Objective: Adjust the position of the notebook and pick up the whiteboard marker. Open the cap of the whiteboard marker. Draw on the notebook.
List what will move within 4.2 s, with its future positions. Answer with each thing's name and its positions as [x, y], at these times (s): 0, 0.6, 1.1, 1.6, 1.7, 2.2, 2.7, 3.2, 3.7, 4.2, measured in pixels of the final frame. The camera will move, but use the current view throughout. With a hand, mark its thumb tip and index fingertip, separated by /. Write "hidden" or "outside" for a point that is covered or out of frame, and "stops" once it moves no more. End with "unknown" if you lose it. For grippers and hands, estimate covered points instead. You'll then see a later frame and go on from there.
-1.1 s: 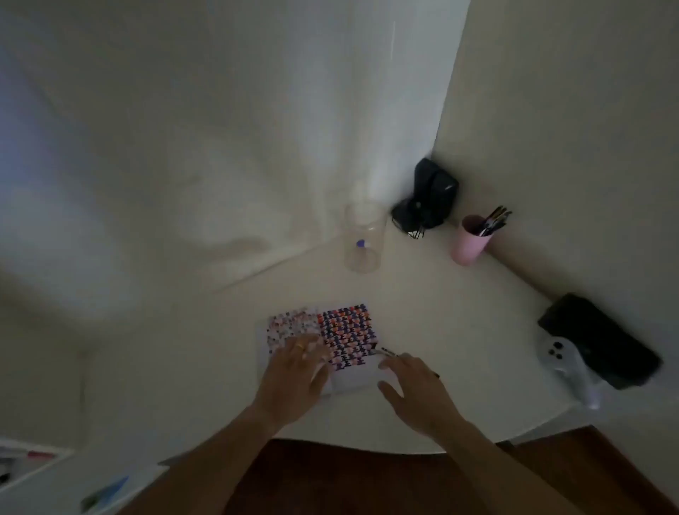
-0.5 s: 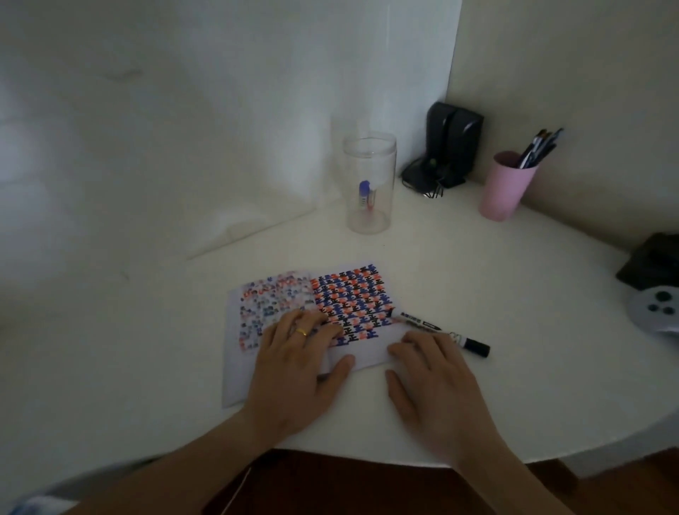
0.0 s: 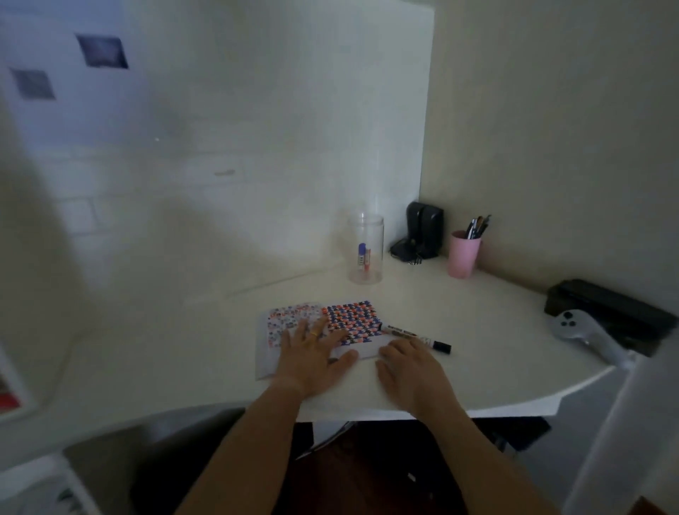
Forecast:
white whiteboard marker: [412, 337] [372, 297] [356, 303] [373, 283] [361, 287] [377, 280] [417, 267] [394, 291] [404, 308] [403, 309]
black marker cap: [442, 347] hidden hidden [397, 309] [376, 317] [349, 295] [327, 281] [343, 314] stops
left hand: [355, 348]/[345, 327] [350, 346]/[341, 320] [344, 282]/[337, 290] [348, 285]/[348, 275] [358, 297]/[360, 282] [352, 295]/[353, 285] [329, 273]/[326, 293] [349, 314]/[348, 307] stops
right hand: [381, 359]/[385, 360] [375, 301]/[369, 298] [358, 303]/[357, 305] [373, 283]/[362, 289] [363, 286]/[353, 289] [369, 280]/[364, 285] [402, 267]/[395, 269] [372, 304]/[373, 305] [378, 324]/[378, 324] [378, 325]/[378, 324]

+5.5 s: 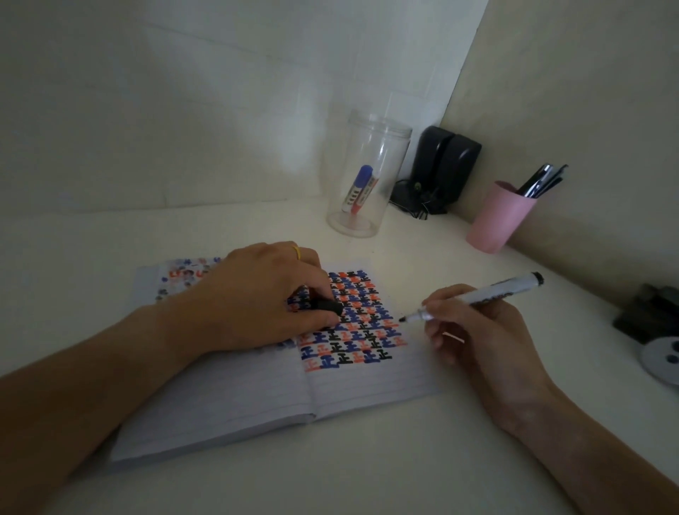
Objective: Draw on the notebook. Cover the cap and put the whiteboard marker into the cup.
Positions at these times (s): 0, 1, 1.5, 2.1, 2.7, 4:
white whiteboard marker: [477, 296] [399, 243] [390, 240] [395, 243] [410, 243] [376, 145]
black marker cap: [327, 306] [313, 244] [321, 240] [335, 245] [354, 265] hidden
left hand: [347, 314]/[339, 297] [322, 254]/[310, 242] [321, 248]/[325, 232] [329, 240]/[335, 245] [332, 206]/[331, 196] [284, 225]/[271, 215]
right hand: [424, 311]/[424, 313] [398, 245]/[384, 242] [421, 225]/[369, 234] [408, 240]/[385, 238] [411, 228]/[413, 215] [379, 107]/[379, 100]

